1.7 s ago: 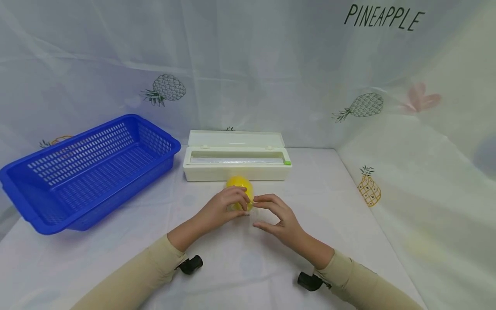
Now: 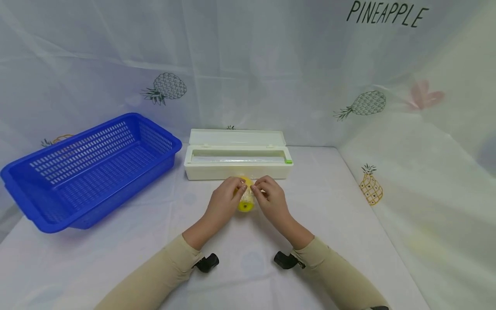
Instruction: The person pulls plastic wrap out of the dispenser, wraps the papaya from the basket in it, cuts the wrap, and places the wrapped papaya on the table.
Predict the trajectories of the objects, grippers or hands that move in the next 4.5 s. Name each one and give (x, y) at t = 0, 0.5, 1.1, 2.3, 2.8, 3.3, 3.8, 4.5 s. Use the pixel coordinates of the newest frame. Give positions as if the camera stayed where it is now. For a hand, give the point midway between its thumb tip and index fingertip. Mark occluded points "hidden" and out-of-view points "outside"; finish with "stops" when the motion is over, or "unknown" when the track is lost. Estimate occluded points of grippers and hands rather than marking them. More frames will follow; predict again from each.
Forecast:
yellow papaya in plastic wrap: (246, 195) (244, 197) (243, 199) (239, 205) (237, 206) (239, 205) (240, 201) (239, 206)
left hand: (246, 191) (248, 197) (243, 195) (234, 200) (234, 194) (236, 194) (233, 191) (224, 202)
right hand: (253, 193) (249, 197) (249, 198) (243, 198) (238, 199) (250, 198) (248, 205) (258, 194)

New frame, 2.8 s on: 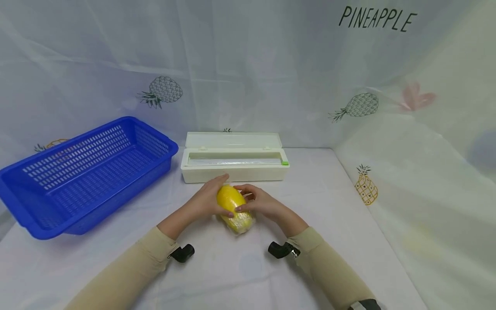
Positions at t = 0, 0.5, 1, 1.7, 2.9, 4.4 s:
yellow papaya in plastic wrap: (235, 208) (236, 207) (237, 203) (237, 208) (239, 196) (232, 188)
left hand: (231, 196) (234, 196) (230, 193) (221, 204) (222, 190) (218, 185)
right hand: (235, 201) (247, 200) (245, 207) (255, 196) (255, 184) (248, 188)

